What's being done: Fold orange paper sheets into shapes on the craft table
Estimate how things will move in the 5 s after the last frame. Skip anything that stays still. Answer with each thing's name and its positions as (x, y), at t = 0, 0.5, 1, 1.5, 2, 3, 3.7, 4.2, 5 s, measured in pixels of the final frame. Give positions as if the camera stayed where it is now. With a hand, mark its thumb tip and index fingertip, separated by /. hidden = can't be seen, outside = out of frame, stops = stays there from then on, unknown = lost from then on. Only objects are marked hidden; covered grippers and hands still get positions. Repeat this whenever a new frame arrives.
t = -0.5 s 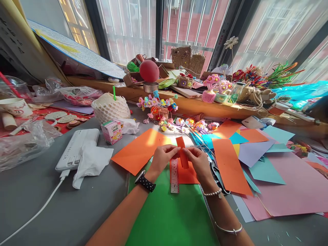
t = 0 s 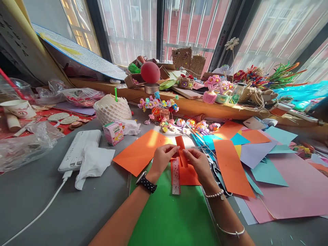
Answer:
small folded orange paper: (182, 152) (183, 153) (181, 150) (181, 150) (180, 150) (186, 161) (186, 162) (187, 169) (187, 171)
left hand: (181, 148)/(181, 149) (182, 149)/(182, 151) (181, 148)/(179, 150) (180, 148)/(179, 151) (180, 147)/(178, 150) (187, 154)/(186, 159) (186, 153)/(184, 157) (184, 151)/(181, 153) (184, 152)/(181, 156)

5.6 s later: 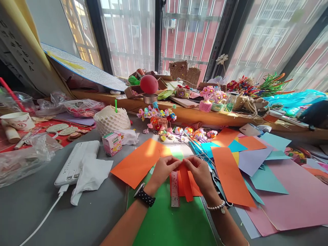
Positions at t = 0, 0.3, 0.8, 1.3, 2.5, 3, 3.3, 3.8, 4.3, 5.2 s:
small folded orange paper: (186, 181) (186, 182) (185, 177) (183, 173) (167, 159) (169, 157) (181, 168) (178, 157) stops
left hand: (183, 162)/(182, 166) (185, 164)/(183, 165) (180, 160)/(179, 163) (178, 158)/(178, 161) (169, 149)/(173, 153) (176, 154)/(179, 163) (187, 168)/(189, 177) (174, 152)/(172, 159) (177, 155)/(175, 163) (174, 153)/(171, 161)
right hand: (184, 160)/(183, 165) (184, 159)/(183, 164) (182, 161)/(181, 165) (180, 163)/(178, 168) (177, 165)/(177, 172) (181, 161)/(181, 167) (186, 158)/(188, 165) (181, 161)/(182, 167) (178, 165)/(178, 170) (178, 165)/(178, 168)

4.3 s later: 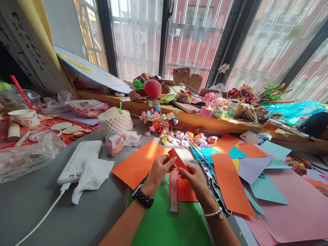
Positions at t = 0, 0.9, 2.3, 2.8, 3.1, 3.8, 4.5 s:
small folded orange paper: (179, 161) (179, 161) (174, 167) (178, 157) (177, 158) (181, 162) (182, 173)
left hand: (178, 159)/(175, 166) (175, 156)/(171, 164) (166, 150)/(165, 161) (181, 161)/(180, 158) (181, 162)/(180, 160) (178, 160)/(180, 160) (184, 168)/(184, 163)
right hand: (178, 168)/(178, 173) (179, 168)/(178, 172) (178, 169)/(179, 177) (185, 166)/(182, 168) (180, 169)/(178, 168) (184, 164)/(181, 166) (187, 163)/(187, 158)

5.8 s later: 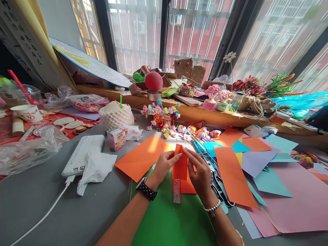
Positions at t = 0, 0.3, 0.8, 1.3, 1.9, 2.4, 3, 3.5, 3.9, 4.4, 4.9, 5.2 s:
small folded orange paper: (180, 163) (179, 162) (176, 163) (179, 167) (180, 168) (179, 170) (180, 171) (180, 171) (179, 171) (181, 173) (185, 148) (178, 148)
left hand: (183, 155)/(183, 158) (182, 153)/(183, 154) (179, 152)/(180, 153) (185, 159)/(184, 163) (186, 161)/(187, 161) (186, 160)/(187, 162) (187, 163)/(188, 164) (187, 162)/(186, 167) (187, 162)/(185, 166) (188, 163)/(186, 168) (189, 160)/(188, 162) (183, 154)/(183, 157)
right hand: (191, 162)/(183, 149) (190, 164)/(182, 148) (188, 165)/(178, 149) (190, 156)/(186, 157) (189, 156)/(186, 159) (189, 156)/(186, 158) (190, 155)/(189, 160) (190, 156)/(191, 164) (188, 157)/(192, 167) (190, 157)/(189, 161) (197, 152)/(198, 154) (188, 157)/(188, 161)

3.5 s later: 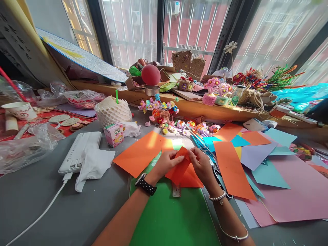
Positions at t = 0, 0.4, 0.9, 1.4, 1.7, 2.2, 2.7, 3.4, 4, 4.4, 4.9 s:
small folded orange paper: (178, 166) (178, 166) (180, 167) (183, 144) (176, 143) (177, 142) (179, 143) (185, 144) (183, 142) stops
left hand: (186, 157)/(185, 162) (185, 157)/(184, 161) (187, 158)/(185, 163) (188, 155)/(187, 157) (181, 149)/(181, 152) (180, 149)/(181, 151) (180, 150)/(179, 155) (183, 151)/(183, 156) (186, 156)/(185, 158) (186, 155)/(187, 155) (187, 157)/(188, 158)
right hand: (189, 151)/(189, 159) (187, 152)/(191, 162) (188, 152)/(187, 156) (196, 147)/(196, 149) (186, 152)/(186, 156) (185, 152)/(182, 158) (186, 155)/(181, 153) (185, 154)/(184, 156) (187, 152)/(186, 152) (186, 152)/(183, 154) (186, 152)/(184, 158)

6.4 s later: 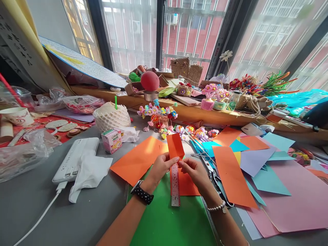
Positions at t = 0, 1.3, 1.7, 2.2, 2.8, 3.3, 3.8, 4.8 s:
small folded orange paper: (176, 148) (177, 150) (178, 151) (178, 152) (173, 160) (179, 168) (181, 168) (177, 166)
left hand: (181, 158)/(181, 158) (180, 157)/(177, 164) (181, 158)/(179, 162) (182, 159)/(180, 163) (178, 154)/(176, 157) (186, 164)/(185, 165) (184, 161)/(183, 165) (179, 156)/(177, 163)
right hand: (179, 161)/(180, 167) (177, 165)/(179, 170) (178, 164)/(182, 170) (183, 159)/(181, 168) (178, 166)/(180, 174) (186, 157)/(186, 159) (189, 158)/(187, 156) (187, 164)/(178, 154)

